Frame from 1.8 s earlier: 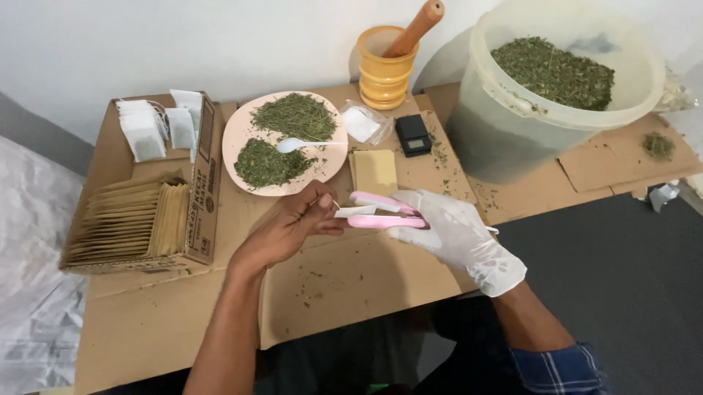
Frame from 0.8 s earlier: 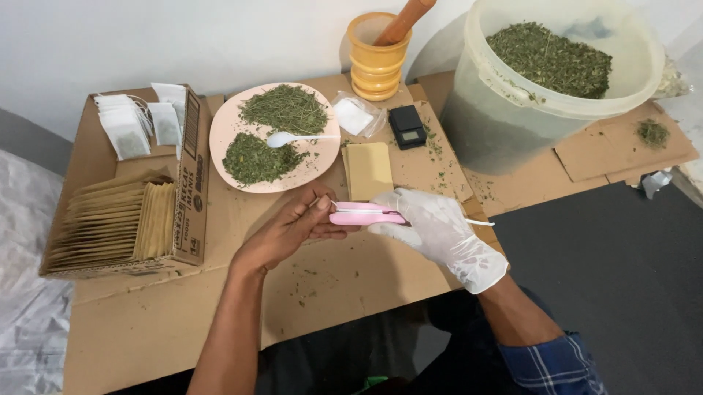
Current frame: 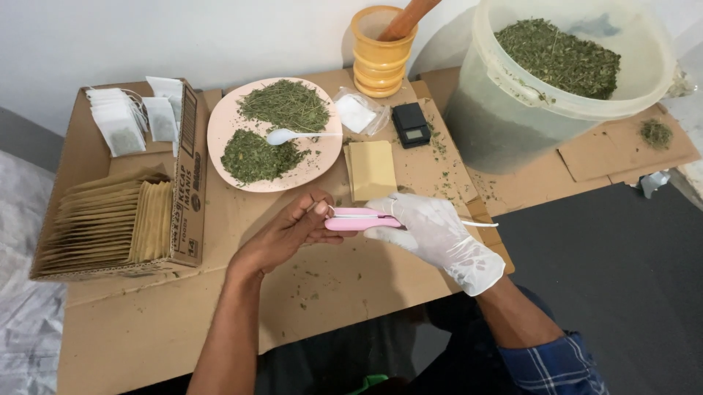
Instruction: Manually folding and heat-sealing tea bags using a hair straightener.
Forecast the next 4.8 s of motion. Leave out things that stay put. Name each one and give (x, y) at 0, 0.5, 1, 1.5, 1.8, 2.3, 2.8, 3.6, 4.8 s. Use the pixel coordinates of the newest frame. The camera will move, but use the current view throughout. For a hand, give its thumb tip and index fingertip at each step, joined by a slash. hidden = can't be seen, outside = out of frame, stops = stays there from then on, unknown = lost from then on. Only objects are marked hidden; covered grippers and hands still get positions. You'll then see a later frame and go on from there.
pink hair straightener: (372, 221) (368, 221) (363, 219) (365, 214) stops
left hand: (321, 201)/(334, 213) (322, 200)/(335, 206) (320, 202)/(332, 202) (324, 215)/(336, 205) (334, 230)/(338, 206) (332, 224)/(332, 205) (330, 220)/(331, 201) stops

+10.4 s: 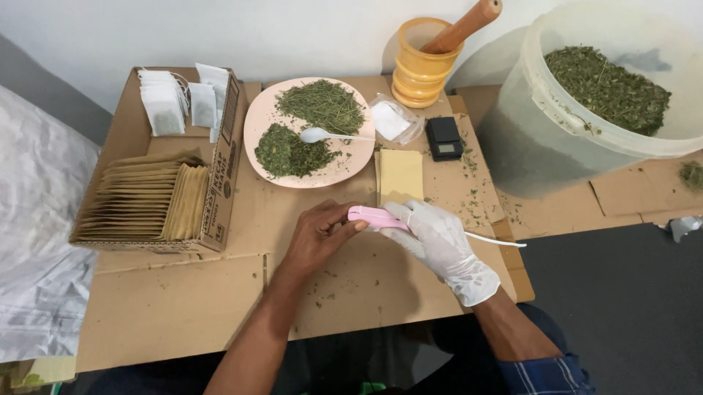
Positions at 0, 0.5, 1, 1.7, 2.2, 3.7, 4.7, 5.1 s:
pink hair straightener: (388, 219) (389, 220) (387, 220) (384, 223) (386, 226) (367, 221) (457, 199) (459, 198)
white tea bag with string: (372, 229) (372, 230) (372, 229) (369, 229) (372, 228) (364, 222) (344, 190) (337, 187)
left hand: (360, 222)/(364, 203) (362, 224)/(364, 204) (361, 223)/(364, 203) (360, 222)/(363, 203) (359, 221)/(367, 212) (356, 214)/(357, 211) (331, 194)/(330, 189) (325, 191)/(327, 191)
right hand: (385, 233)/(382, 208) (384, 233)/(382, 209) (384, 232)/(383, 209) (383, 231)/(384, 208) (387, 232)/(391, 207) (381, 221)/(380, 222) (453, 214)/(476, 194) (450, 210)/(476, 186)

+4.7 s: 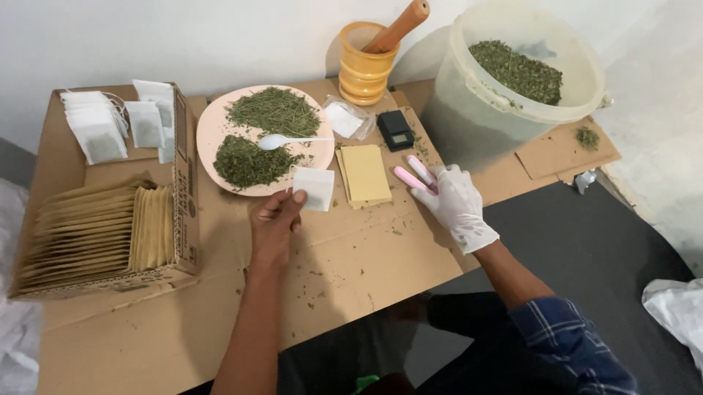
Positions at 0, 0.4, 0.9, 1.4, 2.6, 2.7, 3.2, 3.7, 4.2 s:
pink hair straightener: (420, 179) (425, 174) (395, 191) stops
white tea bag with string: (313, 189) (306, 187) (299, 185) (297, 183) (299, 182) (298, 183) (295, 182) (289, 179) (298, 200)
brown paper envelope: (366, 172) (366, 172) (366, 172) (366, 172) (366, 172) (366, 172) (363, 170) (367, 159) (347, 204)
left hand: (302, 194)/(299, 190) (295, 193)/(296, 192) (288, 193)/(290, 190) (286, 189)/(287, 186) (284, 190)/(284, 186) (285, 189)/(284, 186) (284, 187)/(284, 185) (278, 185)/(277, 185) (286, 204)/(288, 194)
right hand: (415, 196)/(431, 175) (412, 193)/(430, 168) (339, 189)/(362, 145) (330, 179)/(348, 137) (361, 207)/(365, 182) (366, 210)/(362, 186) (375, 196)/(375, 189) (394, 156)/(390, 149) (369, 183)/(359, 174)

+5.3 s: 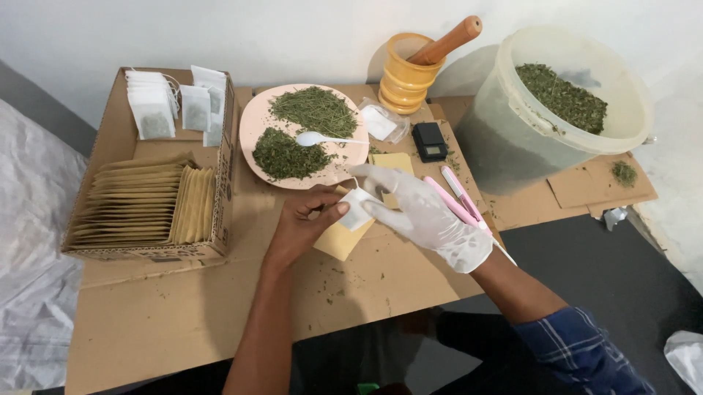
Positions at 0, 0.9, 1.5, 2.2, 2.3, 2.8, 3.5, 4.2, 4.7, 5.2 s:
white tea bag with string: (356, 208) (352, 201) (357, 198) (360, 195) (359, 194) (356, 198) (387, 194) (367, 218) (376, 214) (381, 215)
brown paper envelope: (341, 236) (339, 229) (346, 224) (343, 222) (341, 219) (339, 217) (357, 212) (370, 182) (390, 181) (396, 184)
left hand: (349, 203)/(354, 200) (342, 201)/(346, 192) (345, 202)/(347, 191) (341, 198)/(345, 193) (340, 197)/(343, 192) (340, 195)/(340, 191) (325, 198)/(329, 192) (358, 207)/(345, 172) (369, 213)/(358, 181) (372, 222)/(363, 189)
right hand: (362, 207)/(354, 172) (359, 195)/(355, 184) (355, 191)/(353, 180) (355, 185)/(353, 172) (355, 183)/(352, 170) (363, 187)/(349, 180) (381, 187)/(378, 177) (352, 199)/(349, 192) (355, 197)/(358, 198) (365, 195)/(366, 201)

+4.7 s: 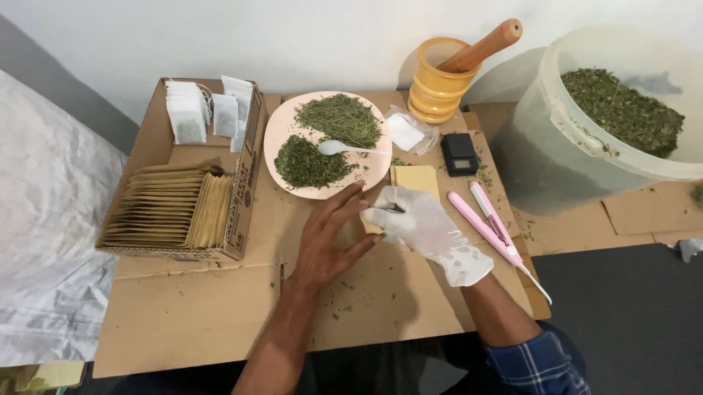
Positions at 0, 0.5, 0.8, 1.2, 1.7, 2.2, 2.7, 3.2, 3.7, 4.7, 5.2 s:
white tea bag with string: (389, 234) (393, 235) hidden hidden hidden hidden hidden hidden (375, 259) (372, 257) hidden
brown paper envelope: (370, 222) (374, 225) (383, 237) (385, 232) (370, 261) (366, 266) (361, 259) (353, 256) (367, 226) stops
left hand: (379, 233)/(368, 201) (384, 242)/(374, 209) (392, 255)/(392, 223) (391, 257)/(377, 202) (369, 228)/(357, 244) (366, 226)/(348, 246) (350, 216)/(345, 235) (316, 196)/(336, 213) (336, 203)/(351, 217) (316, 205)/(331, 183) (387, 254)/(359, 190)
right hand: (366, 214)/(372, 215) (377, 214)/(379, 219) (383, 229)/(375, 218) (394, 232)/(374, 214) (391, 259)/(366, 232) (388, 267)/(358, 246) (382, 267)/(357, 253) (365, 253)/(354, 246) (380, 209)/(369, 214) (378, 204)/(368, 204) (385, 224)/(378, 199)

